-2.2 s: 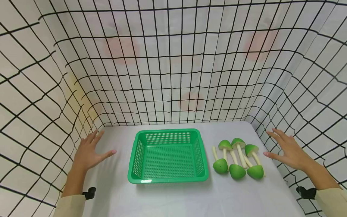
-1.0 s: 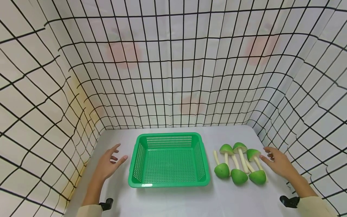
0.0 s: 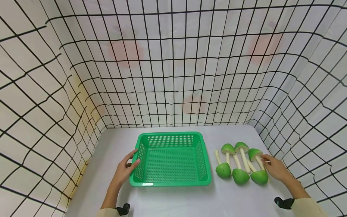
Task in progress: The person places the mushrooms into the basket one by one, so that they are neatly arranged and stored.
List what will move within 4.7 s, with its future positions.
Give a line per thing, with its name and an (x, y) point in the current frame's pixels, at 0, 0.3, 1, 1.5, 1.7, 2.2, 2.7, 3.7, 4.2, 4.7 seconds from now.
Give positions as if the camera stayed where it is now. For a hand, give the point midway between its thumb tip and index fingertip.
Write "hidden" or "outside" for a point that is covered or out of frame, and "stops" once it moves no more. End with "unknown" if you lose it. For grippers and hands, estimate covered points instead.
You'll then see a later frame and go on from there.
green-capped mushroom with white stem: (258, 159) (258, 159) (259, 158) (260, 152) (259, 148) (252, 142) (241, 139) (213, 136) (202, 138) (190, 138)
right hand: (264, 158) (264, 162) (265, 163) (265, 157) (263, 154) (255, 148) (244, 144) (216, 141) (204, 142) (192, 142)

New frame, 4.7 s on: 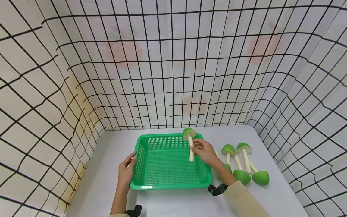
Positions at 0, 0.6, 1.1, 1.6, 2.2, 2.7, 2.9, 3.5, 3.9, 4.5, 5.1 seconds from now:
green-capped mushroom with white stem: (190, 140) (174, 144) (164, 148) (156, 153) (151, 158) stops
right hand: (193, 143) (177, 148) (166, 153) (158, 157) (153, 161) (152, 165) (153, 164) (157, 161) (163, 157) (173, 154) (186, 148)

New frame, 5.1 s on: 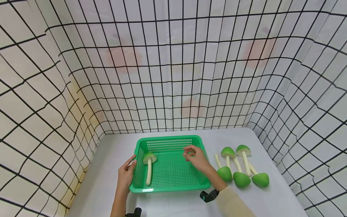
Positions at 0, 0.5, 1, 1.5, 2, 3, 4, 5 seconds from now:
right hand: (186, 151) (199, 145) (215, 144) (231, 145) (241, 149) (257, 159) (256, 167) (260, 163)

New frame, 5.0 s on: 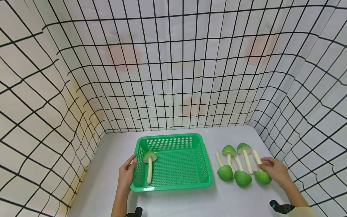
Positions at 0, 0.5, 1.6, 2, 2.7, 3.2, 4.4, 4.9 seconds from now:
green-capped mushroom with white stem: (261, 174) (256, 166) (236, 155) (227, 153) (215, 152) (206, 152) (186, 155) (179, 157)
right hand: (262, 161) (256, 154) (237, 143) (228, 141) (215, 141) (207, 140) (187, 143) (180, 146)

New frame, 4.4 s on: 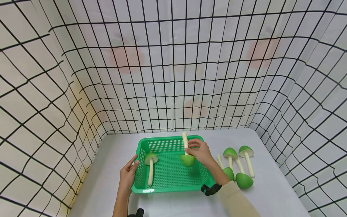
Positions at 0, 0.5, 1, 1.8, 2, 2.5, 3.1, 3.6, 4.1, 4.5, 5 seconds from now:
green-capped mushroom with white stem: (187, 157) (180, 159) (176, 161) (170, 166) (169, 167) (165, 171) (160, 174) stops
right hand: (188, 145) (181, 148) (177, 150) (171, 156) (171, 157) (167, 161) (163, 164) (163, 165) (163, 166) (164, 164) (170, 160)

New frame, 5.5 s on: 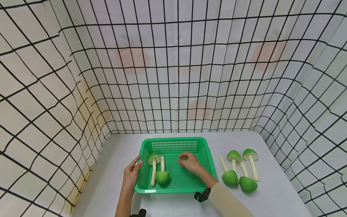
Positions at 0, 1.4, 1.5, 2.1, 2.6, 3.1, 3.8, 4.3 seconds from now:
right hand: (180, 159) (194, 154) (196, 153) (208, 150) (220, 150) (236, 151) (250, 156) (254, 163)

